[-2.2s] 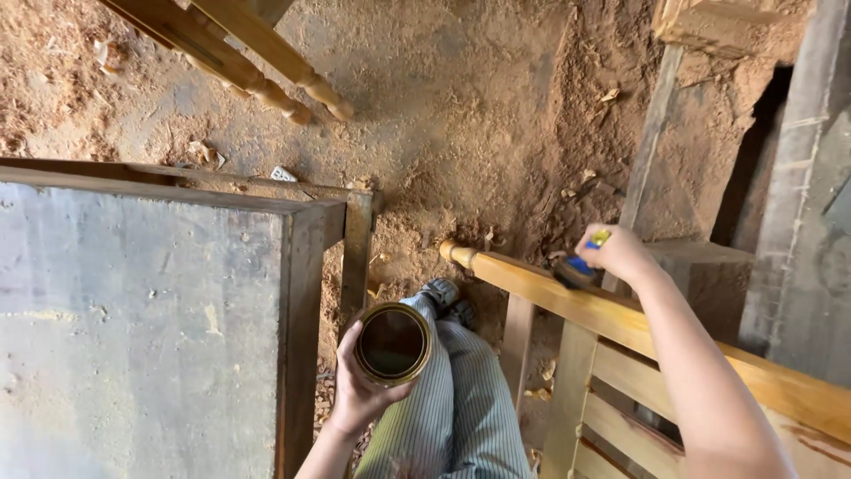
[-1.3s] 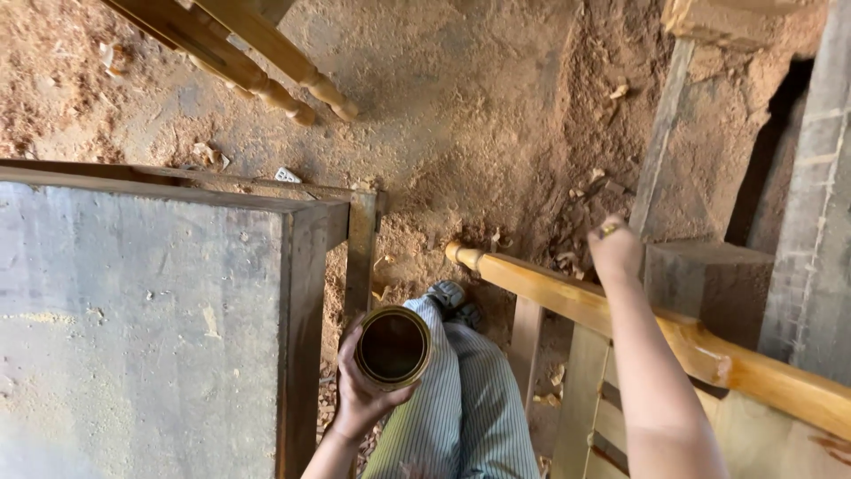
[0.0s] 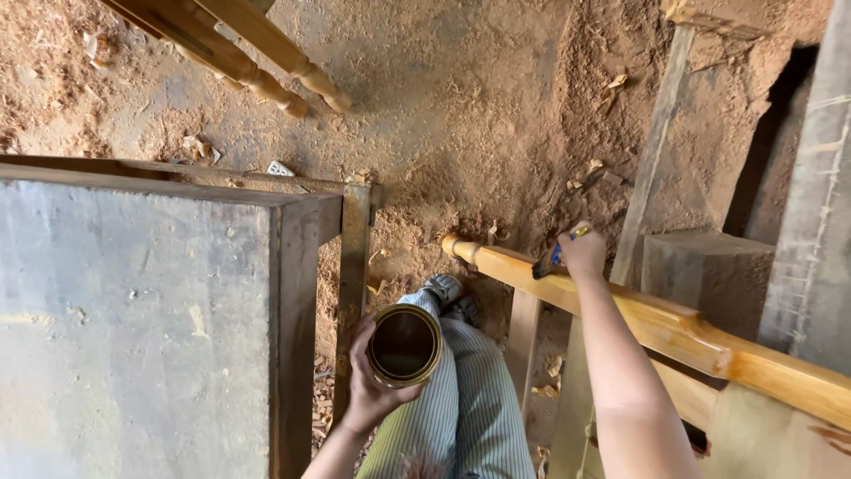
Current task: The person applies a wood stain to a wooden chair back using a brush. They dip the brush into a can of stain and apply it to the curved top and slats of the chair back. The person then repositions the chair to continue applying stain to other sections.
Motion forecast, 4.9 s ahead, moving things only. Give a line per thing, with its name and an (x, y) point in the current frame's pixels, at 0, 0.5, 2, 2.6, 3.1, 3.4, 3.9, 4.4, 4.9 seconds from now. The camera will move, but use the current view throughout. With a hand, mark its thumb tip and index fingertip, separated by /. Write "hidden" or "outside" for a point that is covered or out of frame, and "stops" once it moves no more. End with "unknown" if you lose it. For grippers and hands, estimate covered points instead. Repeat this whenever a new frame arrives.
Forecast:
open metal can of wood stain: (403, 345) (394, 357) (427, 363) (442, 364) (455, 372) (446, 363) (458, 378) (446, 362) (481, 339)
blue-handled paintbrush: (555, 255) (661, 297) (621, 285) (751, 389) (720, 378) (709, 365) outside (795, 444) (790, 390)
left hand: (426, 381)/(371, 329) (417, 395)/(358, 334) (440, 406)/(397, 336) (446, 406)/(415, 332) (455, 417)/(432, 334) (443, 406)/(426, 320) (455, 422)/(444, 336) (432, 407)/(431, 312) (452, 389)/(481, 279)
right hand: (559, 240)/(561, 244) (664, 268)/(673, 274) (620, 278)/(629, 275) (746, 411)/(755, 411) (710, 392)/(720, 397) (691, 387)/(700, 391) (815, 431)/(822, 447) outside/(797, 478) (736, 396)/(765, 392)

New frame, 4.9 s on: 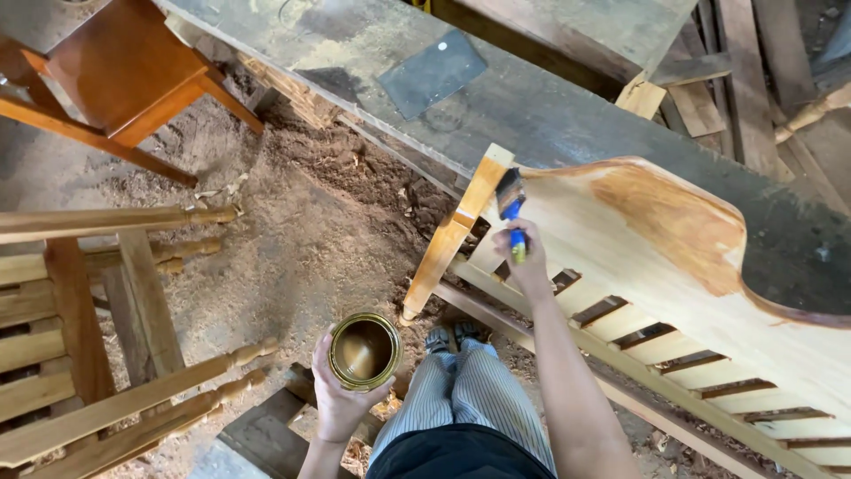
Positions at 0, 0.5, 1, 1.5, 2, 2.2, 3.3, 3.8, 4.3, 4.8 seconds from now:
open metal can of wood stain: (363, 351) (365, 329) (361, 316) (359, 318) (367, 308) (370, 309) (382, 302) (400, 302) (409, 312) (461, 295)
blue-handled paintbrush: (512, 212) (512, 195) (534, 215) (541, 199) (620, 229) (544, 198) (626, 188) (651, 208) (704, 193) (779, 228)
left hand: (389, 381)/(325, 336) (391, 358)/(327, 312) (386, 345)/(321, 298) (385, 346)/(318, 299) (389, 338)/(325, 290) (393, 338)/(330, 291) (405, 333)/(349, 280) (420, 335)/(367, 277) (423, 339)/(370, 290) (471, 332)/(433, 268)
right hand: (504, 237)/(511, 222) (511, 215)/(516, 206) (516, 230)/(527, 226) (532, 225)/(542, 210) (588, 241)/(607, 240) (521, 217)/(534, 214) (606, 216)/(626, 200) (642, 234)/(647, 221) (673, 216)/(694, 206) (753, 246)/(760, 235)

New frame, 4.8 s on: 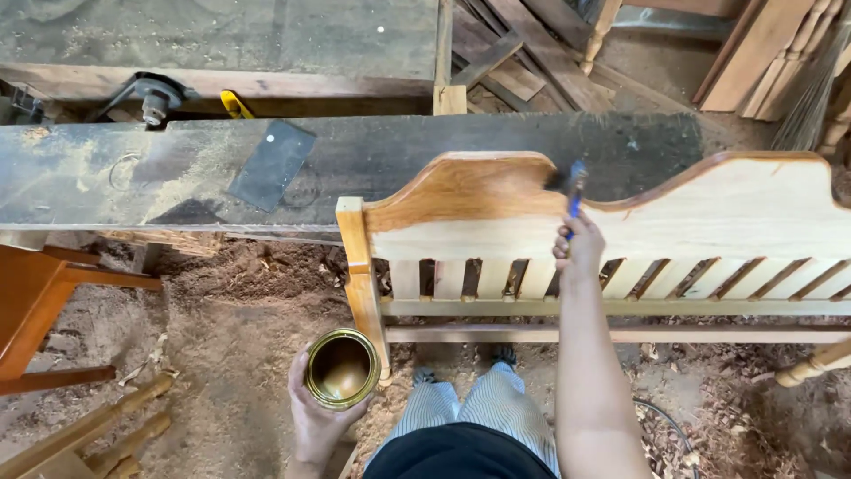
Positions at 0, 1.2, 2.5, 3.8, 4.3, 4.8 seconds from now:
open metal can of wood stain: (342, 369) (385, 349) (495, 304) (572, 254) (487, 276) (351, 356)
blue-handled paintbrush: (573, 200) (581, 245) (515, 302) (624, 288) (612, 263) (482, 249)
left hand: (369, 397)/(301, 356) (413, 380)/(353, 328) (516, 332)/(497, 281) (579, 289)/(569, 232) (508, 305)/(451, 255) (384, 376)/(302, 354)
right hand: (563, 221)/(566, 209) (573, 274)/(575, 263) (541, 312)/(538, 310) (649, 321)/(648, 300) (604, 289)/(617, 279) (468, 271)/(475, 267)

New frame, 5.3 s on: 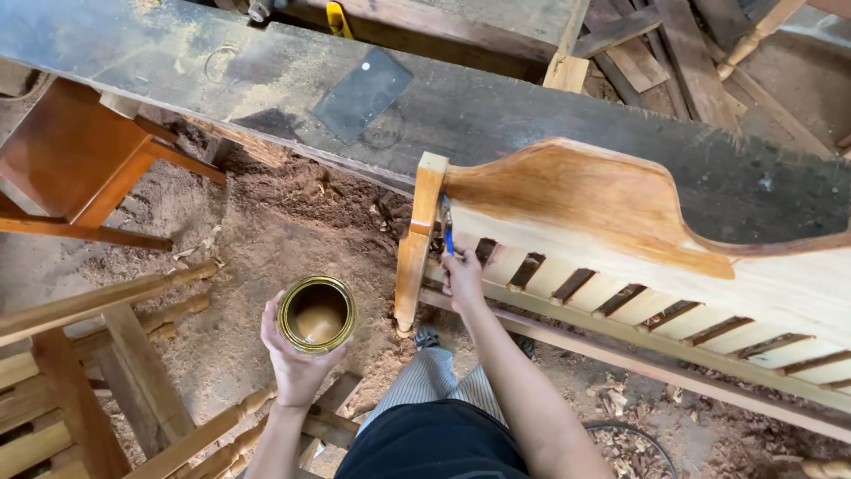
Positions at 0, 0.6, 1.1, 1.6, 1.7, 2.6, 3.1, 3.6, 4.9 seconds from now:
open metal can of wood stain: (316, 314) (348, 296) (333, 309) (315, 308) (317, 307) (335, 313) (332, 309) (341, 316) (482, 318)
blue-handled paintbrush: (448, 233) (703, 281) (505, 208) (464, 221) (457, 225) (540, 209) (531, 247) (603, 252) (590, 268)
left hand: (349, 341)/(266, 306) (371, 328)/(303, 280) (361, 340)/(289, 292) (341, 340)/(269, 290) (341, 340)/(271, 290) (358, 349)/(288, 296) (351, 350)/(292, 286) (357, 352)/(304, 289) (494, 357)/(452, 289)
right hand: (445, 255)/(450, 246) (674, 299)/(676, 296) (488, 235)/(495, 224) (461, 251)/(463, 241) (455, 249)/(458, 241) (516, 235)/(526, 230) (526, 275)/(533, 267) (581, 268)/(589, 265) (593, 297)/(598, 287)

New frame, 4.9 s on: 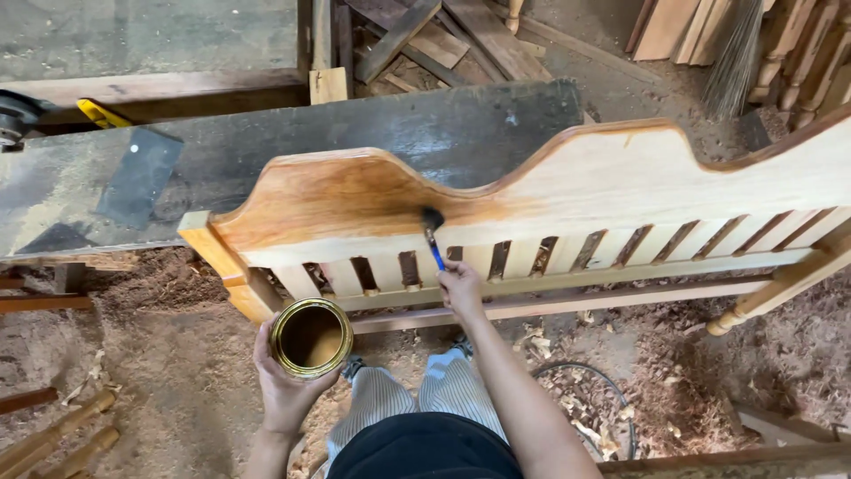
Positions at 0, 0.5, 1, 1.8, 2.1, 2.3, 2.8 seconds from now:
open metal can of wood stain: (311, 338) (390, 305) (444, 273) (423, 288) (431, 282) (440, 272) (464, 229)
blue-handled paintbrush: (433, 243) (555, 208) (479, 281) (440, 301) (449, 293) (463, 284) (573, 252)
left hand: (341, 368)/(263, 324) (419, 334)/(352, 286) (459, 302)/(420, 253) (446, 325)/(435, 269) (459, 320)/(447, 262) (465, 307)/(454, 252) (474, 261)/(448, 200)
right hand: (444, 269)/(448, 257) (562, 237)/(563, 229) (513, 303)/(504, 292) (454, 300)/(458, 299) (461, 303)/(465, 300) (494, 312)/(496, 308) (595, 294)/(588, 277)

